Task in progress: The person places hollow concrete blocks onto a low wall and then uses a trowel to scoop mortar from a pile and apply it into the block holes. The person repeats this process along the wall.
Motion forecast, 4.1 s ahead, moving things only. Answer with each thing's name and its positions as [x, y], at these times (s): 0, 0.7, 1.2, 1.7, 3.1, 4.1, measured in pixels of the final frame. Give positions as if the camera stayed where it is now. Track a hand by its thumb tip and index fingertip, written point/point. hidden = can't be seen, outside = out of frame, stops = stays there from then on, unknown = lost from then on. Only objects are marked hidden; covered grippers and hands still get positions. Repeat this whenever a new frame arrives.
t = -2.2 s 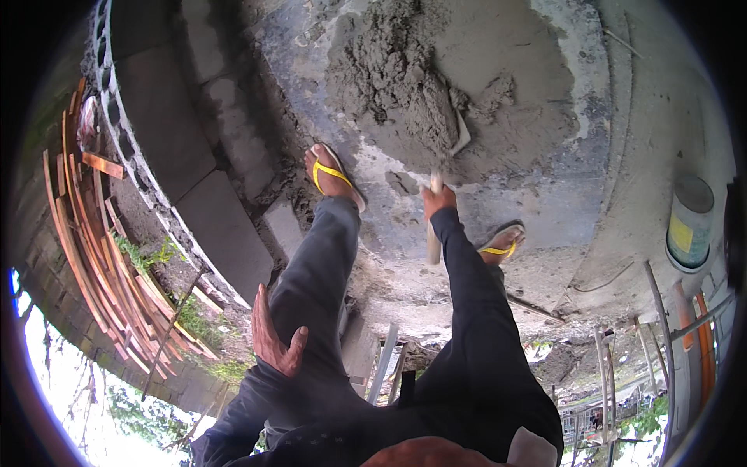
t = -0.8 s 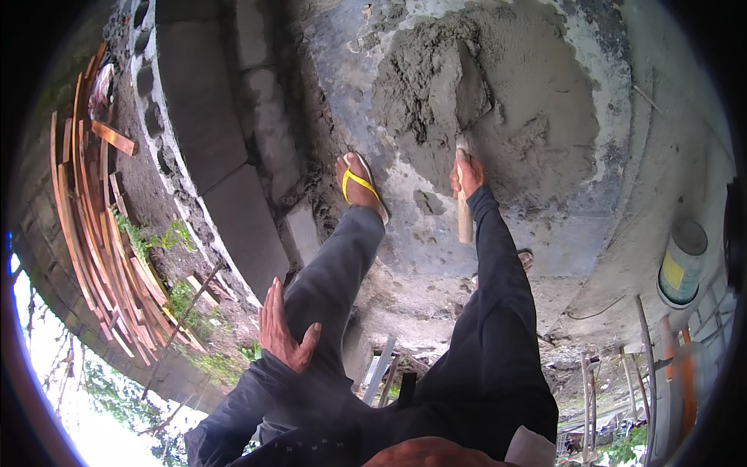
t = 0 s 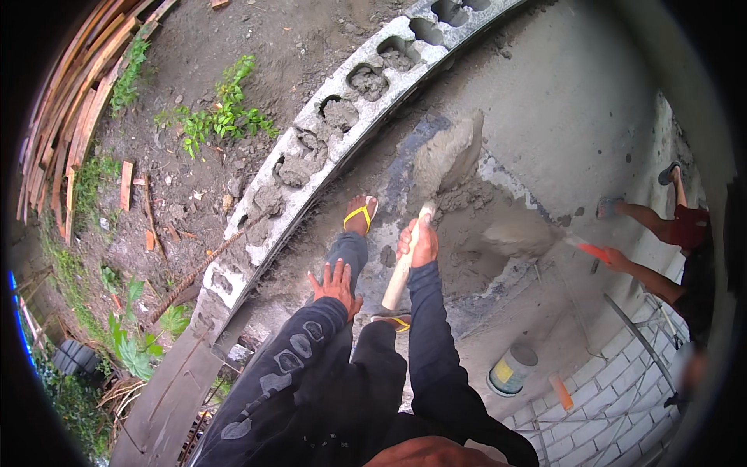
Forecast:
wooden-handled steel trowel: [430, 208] [406, 122] [469, 100] [474, 116] [453, 104] [390, 143]
right hand: [430, 216]/[412, 229] [374, 140]/[389, 143] [461, 125]/[473, 128] [465, 146]/[476, 148] [444, 131]/[453, 130] [374, 169]/[388, 165]

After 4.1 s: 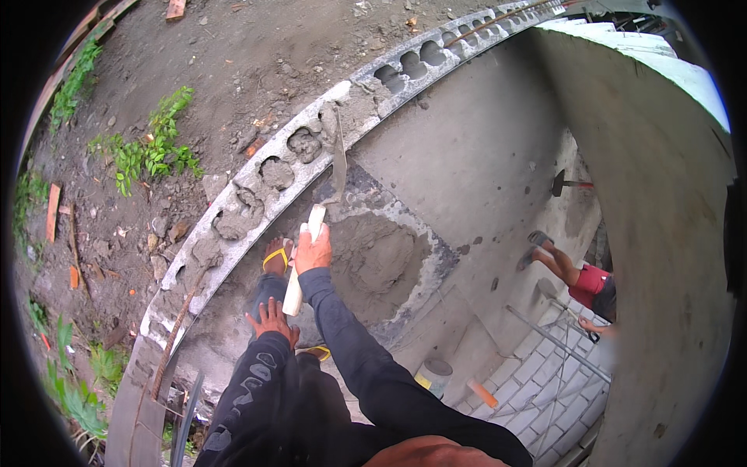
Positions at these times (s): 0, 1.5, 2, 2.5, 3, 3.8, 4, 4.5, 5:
wooden-handled steel trowel: [321, 205] [355, 323] [371, 302] [353, 298] [366, 314] [361, 286] [366, 297] [366, 339] [371, 293]
right hand: [308, 229]/[317, 224] [352, 328]/[353, 328] [361, 315]/[370, 312] [344, 310]/[345, 310] [356, 321]/[363, 320] [348, 298]/[348, 297] [355, 307]/[354, 306] [358, 350]/[359, 348] [359, 312]/[363, 311]

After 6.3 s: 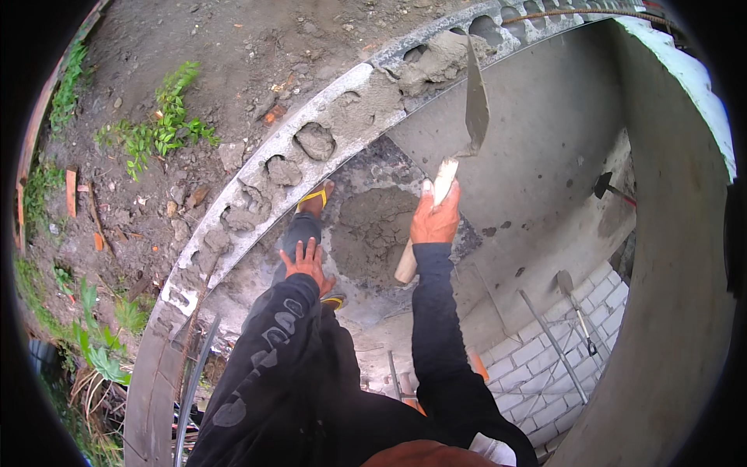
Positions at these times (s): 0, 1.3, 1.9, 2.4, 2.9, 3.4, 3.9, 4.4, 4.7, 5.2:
wooden-handled steel trowel: [452, 161] [480, 118] [441, 146] [428, 147] [486, 125] [487, 106] [417, 250] [432, 238] [393, 263] [386, 246]
right hand: [426, 185]/[454, 177] [467, 148]/[486, 139] [426, 179]/[448, 165] [416, 177]/[438, 159] [462, 151]/[483, 141] [469, 129]/[490, 123] [404, 265]/[405, 262] [418, 253]/[426, 249] [384, 277]/[392, 274] [377, 262]/[379, 258]

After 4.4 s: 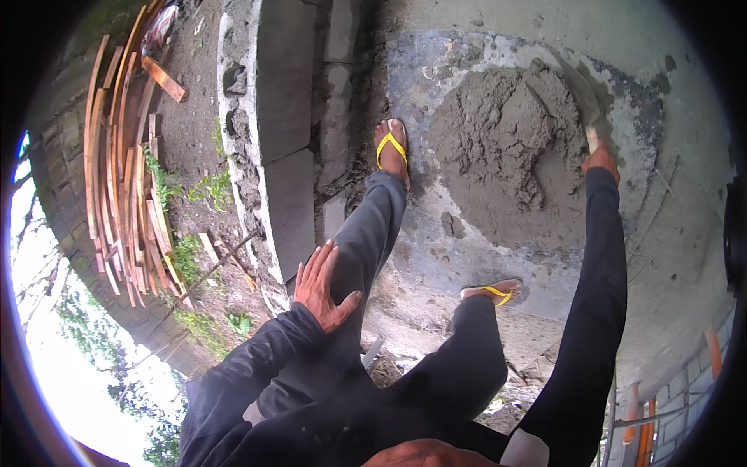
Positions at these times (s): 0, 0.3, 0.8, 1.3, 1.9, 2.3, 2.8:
wooden-handled steel trowel: [589, 128] [559, 200] [541, 178] [542, 212] [549, 270] [531, 191] [532, 256]
left hand: [352, 295]/[332, 247] [371, 303]/[351, 255] [365, 303]/[341, 254] [361, 296]/[337, 246] unknown
right hand: [584, 163]/[595, 152] [555, 228]/[567, 218] [538, 207]/[541, 203] [533, 231]/[544, 224] [535, 277]/[544, 271] [522, 212]/[527, 208] [515, 277]/[522, 272]

